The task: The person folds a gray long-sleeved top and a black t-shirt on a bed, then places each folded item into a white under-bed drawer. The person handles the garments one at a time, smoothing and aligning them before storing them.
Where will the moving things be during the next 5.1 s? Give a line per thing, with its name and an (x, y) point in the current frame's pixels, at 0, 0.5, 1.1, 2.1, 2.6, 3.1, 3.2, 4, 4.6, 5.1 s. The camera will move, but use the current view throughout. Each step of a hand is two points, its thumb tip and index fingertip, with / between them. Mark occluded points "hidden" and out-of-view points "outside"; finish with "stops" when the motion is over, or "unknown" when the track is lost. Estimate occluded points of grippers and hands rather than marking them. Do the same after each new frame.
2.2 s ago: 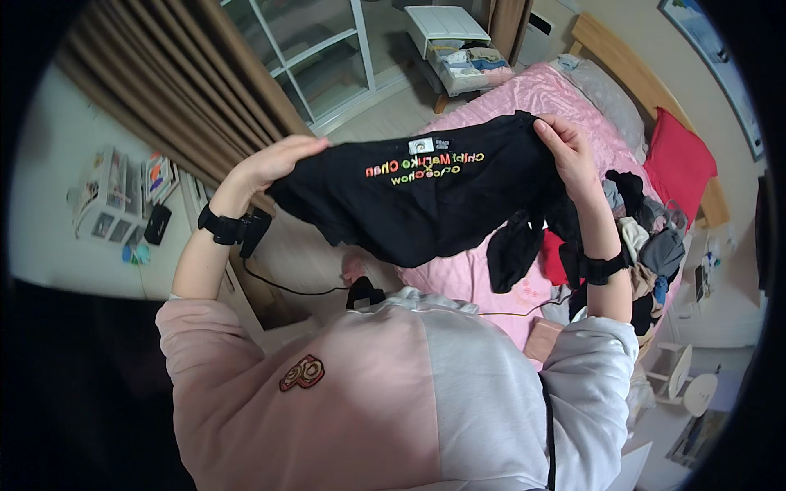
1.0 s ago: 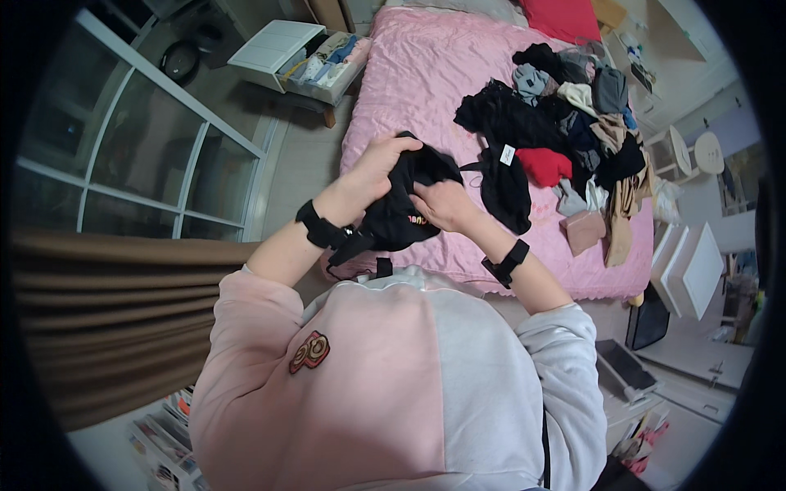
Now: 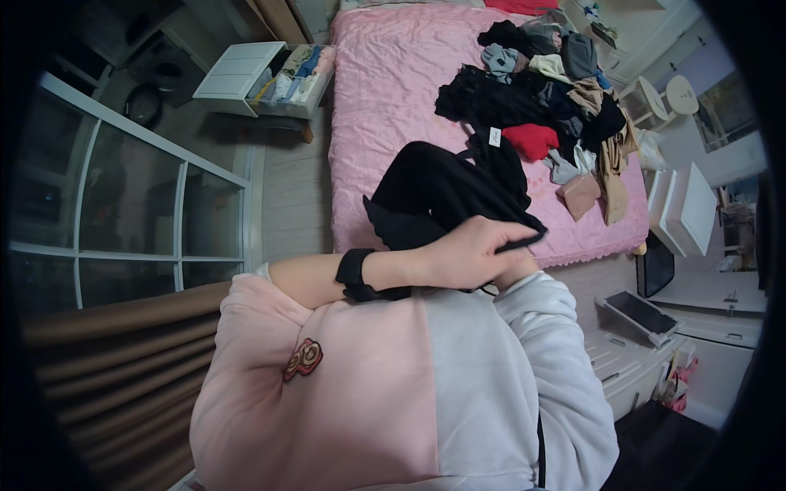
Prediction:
black t-shirt with colorful lettering: (436, 196) (495, 203) (413, 190) (428, 141) (416, 166) (445, 148) (449, 141) (462, 228) (431, 125) (416, 146)
left hand: (519, 256)/(534, 232) (522, 337)/(558, 324) (380, 123)/(375, 117) (392, 151)/(394, 152) (395, 113)/(422, 113) (341, 104)/(337, 80) (346, 90)/(339, 82) (351, 224)/(354, 217) (356, 21)/(413, 26) (401, 44)/(439, 44)
right hand: (435, 209)/(430, 189) (430, 198)/(426, 179) (399, 170)/(390, 155) (486, 121)/(470, 113) (502, 155)/(520, 118) (491, 96)/(467, 99) (504, 120)/(475, 118) (507, 175)/(505, 165) (509, 55)/(510, 26) (401, 154)/(388, 157)

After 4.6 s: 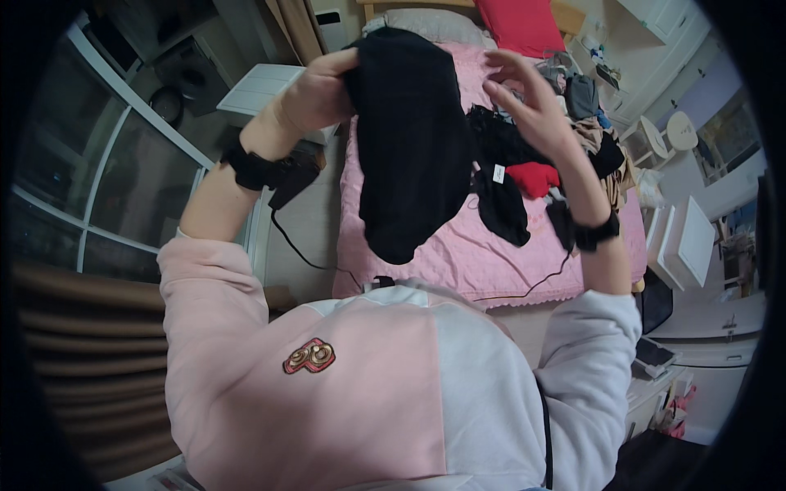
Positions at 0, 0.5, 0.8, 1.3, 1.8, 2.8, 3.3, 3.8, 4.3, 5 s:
black t-shirt with colorful lettering: (409, 145) (401, 167) (389, 171) (459, 114) (489, 190) (378, 199) (411, 240) (395, 233) (437, 189) (517, 191)
left hand: (354, 55)/(398, 61) (388, 76)/(418, 76) (369, 72)/(384, 68) (362, 145)/(363, 91) (408, 138)/(416, 155) (393, 161)/(409, 139) (408, 252)/(428, 205) (381, 223)/(400, 188) (381, 161)/(393, 133) (430, 229)/(441, 196)
right hand: (485, 87)/(489, 61) (391, 177)/(380, 179) (392, 167)/(379, 166) (609, 7)/outside (593, 53)/(596, 43) (406, 191)/(398, 184) (384, 225)/(376, 221) (386, 239)/(379, 237) (549, 143)/(566, 139) (560, 104)/(543, 74)

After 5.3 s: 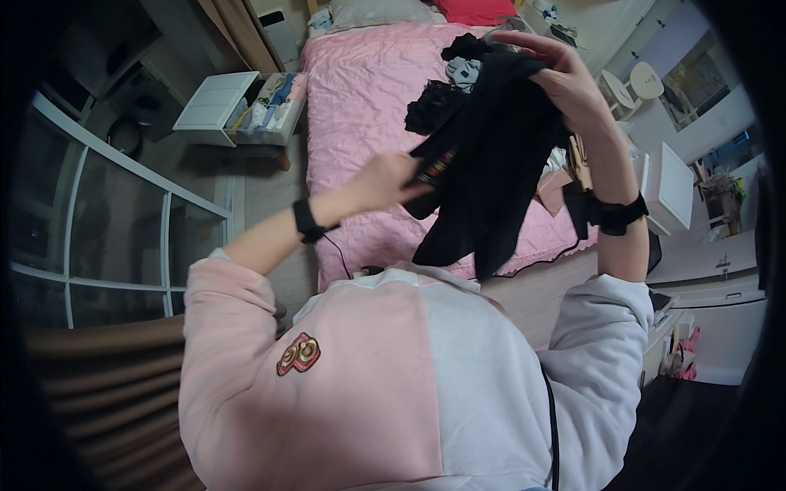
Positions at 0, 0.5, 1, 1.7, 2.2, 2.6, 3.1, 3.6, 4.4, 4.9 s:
black t-shirt with colorful lettering: (491, 160) (417, 91) (384, 130) (381, 221) (376, 129) (400, 274) (337, 127) (241, 208) (222, 144) (258, 109)
left hand: (423, 186)/(418, 163) outside (310, 126)/(306, 120) (297, 219)/(284, 213) (303, 169)/(281, 180) (310, 283)/(312, 273) (229, 140)/(214, 128) (170, 234)/(163, 231) (163, 129)/(162, 132) (203, 126)/(201, 122)
right hand: (518, 73)/(497, 50) (557, 39)/(550, 24) (509, 84)/(500, 71) (462, 162)/(463, 153) (466, 94)/(463, 92) (498, 250)/(495, 242) (481, 79)/(479, 64) (408, 162)/(408, 141) (424, 102)/(420, 93) (355, 111)/(369, 103)

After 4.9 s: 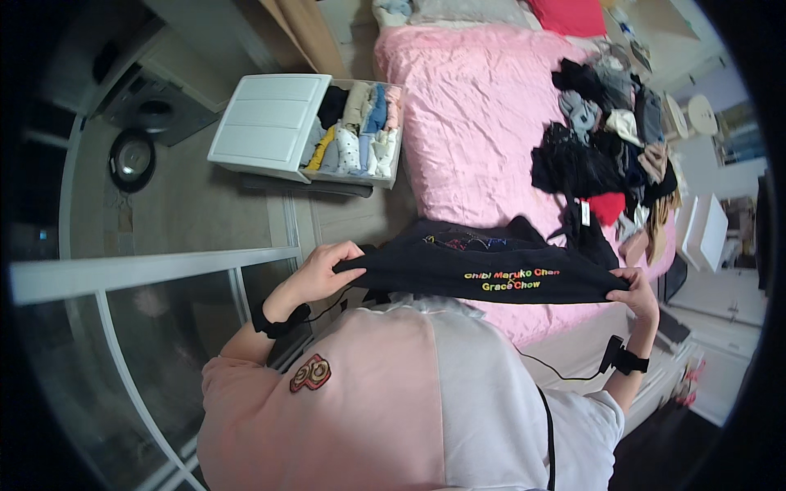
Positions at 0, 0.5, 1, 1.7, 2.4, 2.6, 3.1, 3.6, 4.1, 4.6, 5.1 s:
black t-shirt with colorful lettering: (479, 261) (515, 185) (499, 168) (479, 189) (472, 171) (470, 172) (496, 189) (494, 194) (505, 186) stops
left hand: (362, 270)/(355, 261) (416, 101)/(403, 90) (474, 109)/(470, 92) (413, 188)/(407, 186) (408, 218)/(402, 215) (408, 219)/(402, 215) (435, 253)/(445, 243) (439, 242)/(447, 243) (493, 137)/(501, 133) (532, 150)/(542, 145) (539, 147)/(549, 149)
right hand: (604, 301)/(607, 280) (655, 246)/(659, 226) (558, 193)/(575, 184) (490, 277)/(491, 283) (472, 111)/(467, 97) (466, 111)/(463, 108) (532, 162)/(532, 160) (529, 179)/(531, 185) (497, 172)/(502, 162) (490, 221)/(503, 222) (464, 268)/(472, 268)

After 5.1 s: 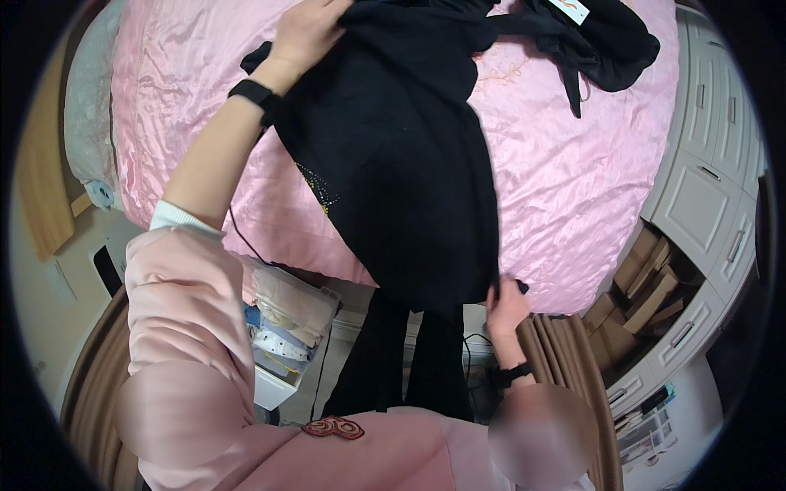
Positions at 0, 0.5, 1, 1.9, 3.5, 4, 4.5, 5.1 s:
black t-shirt with colorful lettering: (399, 147) (373, 148) (374, 158) (373, 155) (390, 188) (408, 191) (396, 169) (393, 167)
left hand: (334, 25)/(347, 3) (299, 61)/(307, 38) (328, 58)/(316, 32) (275, 77)/(245, 82) (340, 188)/(333, 149) (398, 290)/(412, 277) (374, 244)/(378, 247) (393, 263)/(383, 231)
right hand: (492, 288)/(500, 276) (452, 314)/(452, 296) (465, 328)/(472, 329) (408, 119)/(412, 95) (408, 167)/(378, 146) (476, 279)/(451, 274) (441, 212)/(451, 199) (451, 245)/(428, 204)

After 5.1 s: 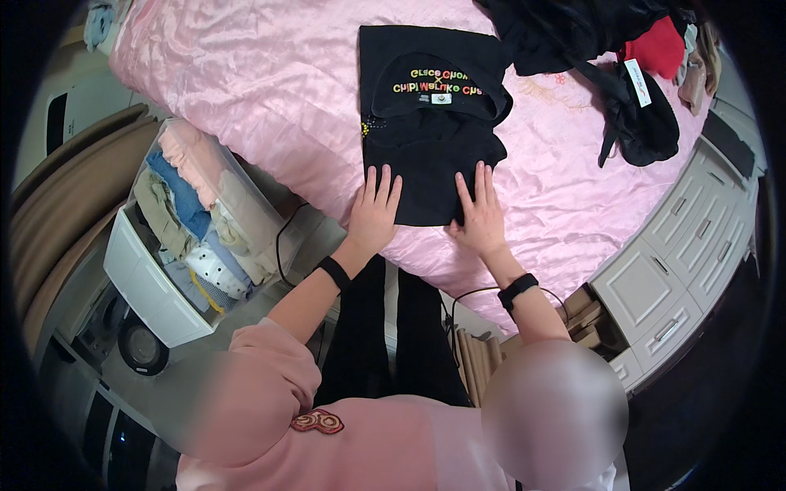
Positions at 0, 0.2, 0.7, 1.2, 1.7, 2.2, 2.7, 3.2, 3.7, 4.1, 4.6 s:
black t-shirt with colorful lettering: (432, 126) (432, 128) (429, 150) (426, 140) (434, 168) (274, 294) (196, 347) (120, 299) (82, 258) (74, 212) (74, 161)
left hand: (389, 219)/(401, 180) (385, 219)/(398, 193) (379, 140)/(363, 120) (426, 144)/(415, 91) (419, 177)/(419, 142) (261, 330)/(258, 295) (210, 369)/(210, 342) (171, 329)/(172, 304) (197, 296)/(191, 295) (190, 210)/(172, 220) (226, 190)/(183, 204)
right hand: (457, 223)/(459, 174) (464, 223)/(457, 193) (488, 137)/(494, 126) (449, 135)/(464, 99) (460, 170)/(460, 144) (292, 300)/(301, 245) (190, 357)/(181, 326) (106, 314)/(99, 292) (74, 259)/(64, 260) (66, 199)/(56, 206) (69, 138)/(56, 152)

